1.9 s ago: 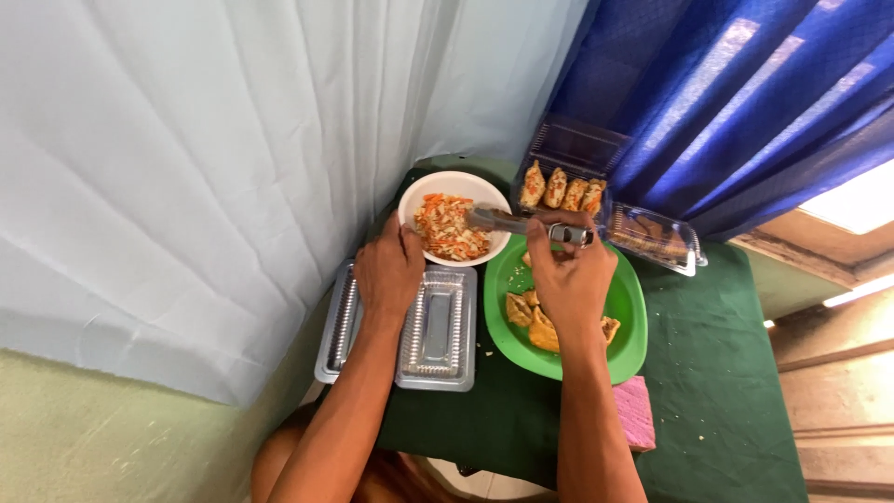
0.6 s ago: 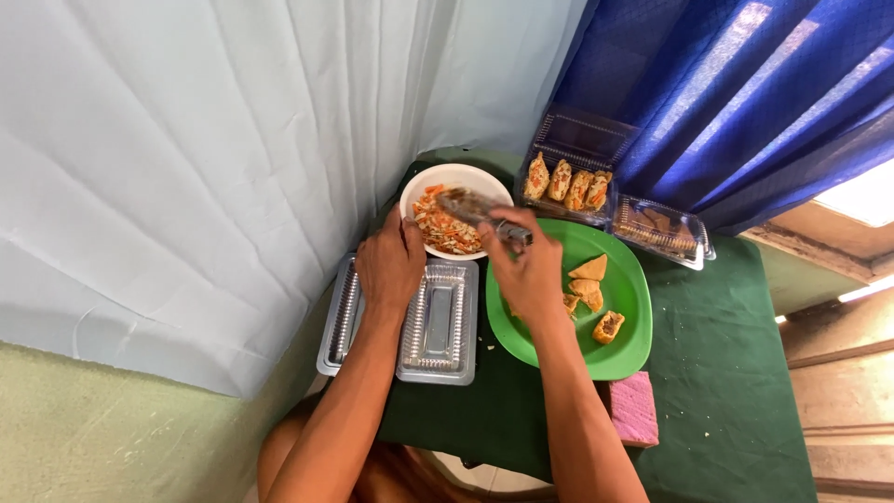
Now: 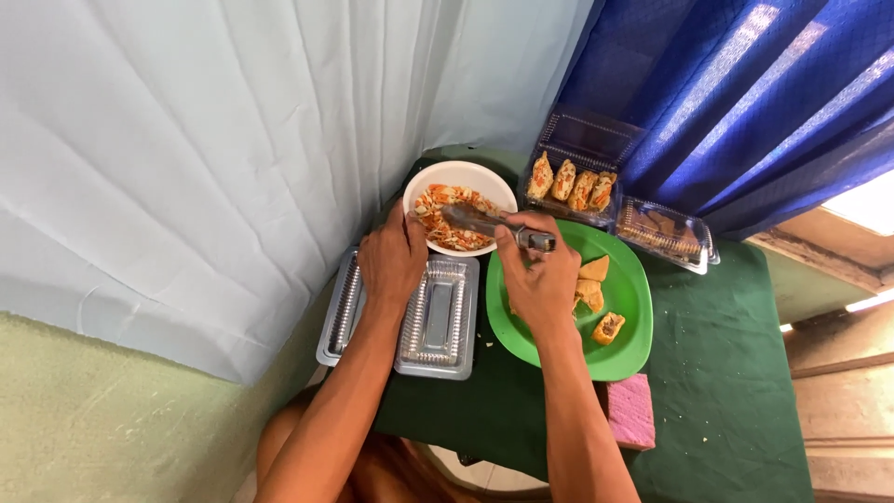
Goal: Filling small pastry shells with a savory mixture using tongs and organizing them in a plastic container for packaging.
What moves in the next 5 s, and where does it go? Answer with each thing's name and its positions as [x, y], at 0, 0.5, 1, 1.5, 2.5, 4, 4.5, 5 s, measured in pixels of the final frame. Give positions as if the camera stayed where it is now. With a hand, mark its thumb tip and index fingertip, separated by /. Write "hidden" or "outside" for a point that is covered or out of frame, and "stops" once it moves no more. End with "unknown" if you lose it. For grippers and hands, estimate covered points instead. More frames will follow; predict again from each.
metal tongs: [497, 228] [508, 235] [499, 242] [502, 240] [515, 226] [520, 210] [523, 211] [529, 212]
right hand: [500, 232]/[506, 230] [510, 237]/[515, 235] [499, 240]/[508, 239] [504, 239]/[514, 237] [521, 224]/[528, 220] [523, 218]/[532, 213] [534, 216]/[539, 209] [531, 218]/[538, 213]

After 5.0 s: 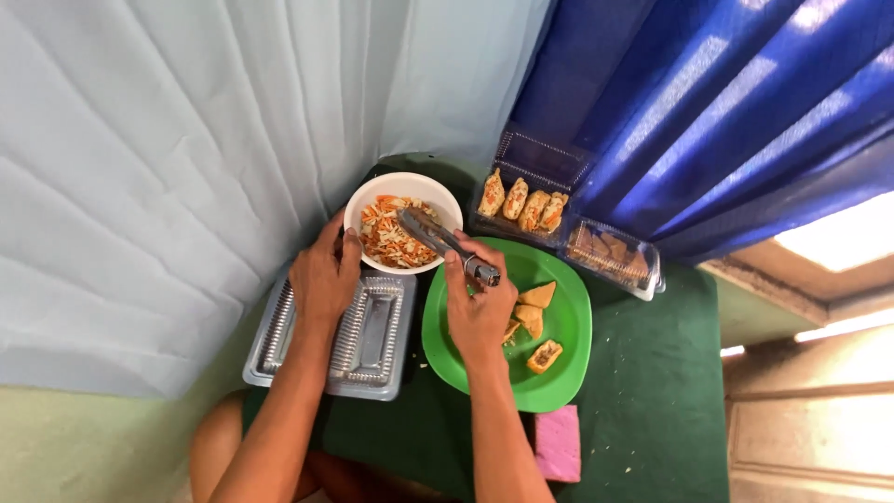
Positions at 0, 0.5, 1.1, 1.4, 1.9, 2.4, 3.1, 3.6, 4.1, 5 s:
metal tongs: [450, 246] [429, 251] [461, 244] [441, 248] [450, 237] [416, 245] [400, 230] [421, 247] [425, 253] [430, 259]
left hand: [349, 235]/[348, 213] [367, 224]/[354, 199] [355, 224]/[352, 189] [350, 228]/[352, 191] stops
right hand: [451, 252]/[460, 247] [430, 255]/[442, 249] [468, 248]/[476, 241] [452, 253]/[453, 244] [453, 230]/[463, 222] [421, 239]/[427, 238] [403, 234]/[409, 227] [421, 248]/[431, 242] [433, 250]/[436, 245] [441, 261]/[439, 253]

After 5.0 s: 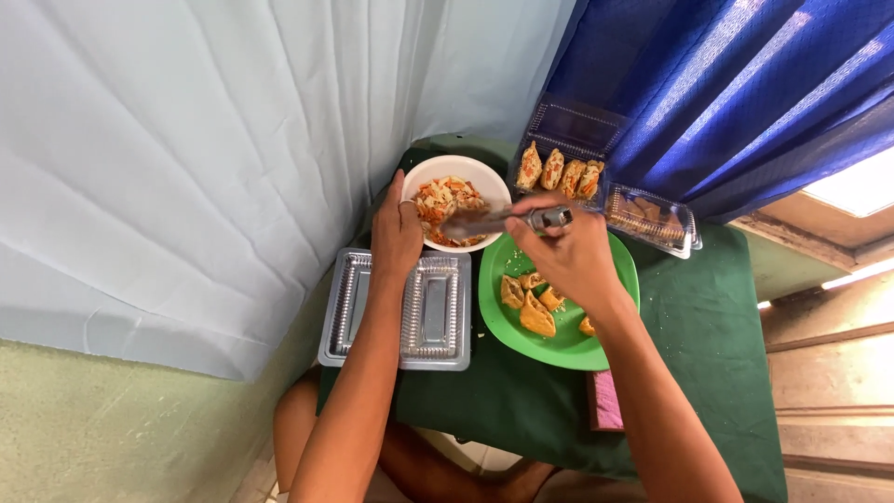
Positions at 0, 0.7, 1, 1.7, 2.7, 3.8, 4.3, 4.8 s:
metal tongs: [506, 222] [521, 205] [490, 206] [494, 194] [507, 216] [485, 182] [499, 208] [491, 229]
right hand: [516, 223]/[514, 216] [528, 205]/[527, 202] [497, 207]/[499, 203] [504, 196]/[504, 191] [515, 214]/[517, 212] [498, 187]/[496, 178] [509, 207]/[506, 203] [506, 231]/[502, 221]

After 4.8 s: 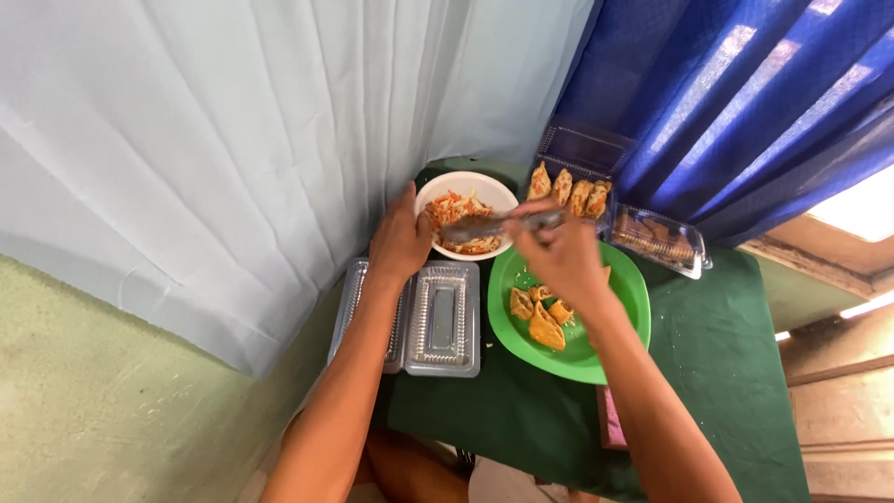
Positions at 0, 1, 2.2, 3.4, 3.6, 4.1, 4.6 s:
metal tongs: [501, 225] [525, 180] [513, 194] [506, 234] stops
large triangular pastry shell: [545, 328] [545, 328] [545, 328] [546, 333] [537, 318] [462, 287] [461, 285]
left hand: [424, 214]/[412, 184] [418, 213]/[414, 202] [413, 210]/[408, 199] [531, 330]/[531, 331] [541, 340]/[540, 282] [466, 300]/[450, 280] [456, 299]/[446, 279]
right hand: [515, 229]/[512, 219] [527, 171]/[534, 165] [525, 187]/[524, 180] [560, 352]/[564, 345] [556, 340]/[556, 334] [502, 350]/[499, 334] [523, 357]/[518, 350]

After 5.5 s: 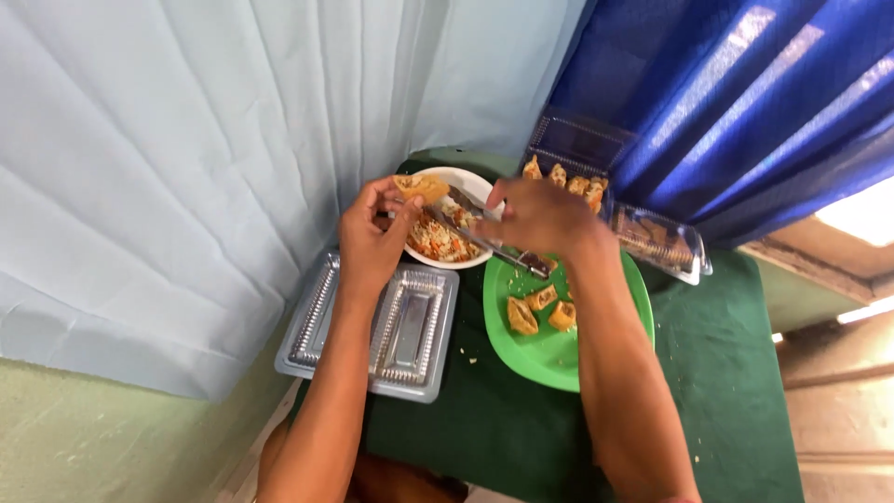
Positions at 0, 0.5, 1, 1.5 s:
metal tongs: [487, 233] [482, 226] [489, 174] [522, 145]
right hand: [483, 229]/[496, 214] [467, 244]/[486, 209] [497, 179]/[512, 121] [519, 136]/[543, 135]

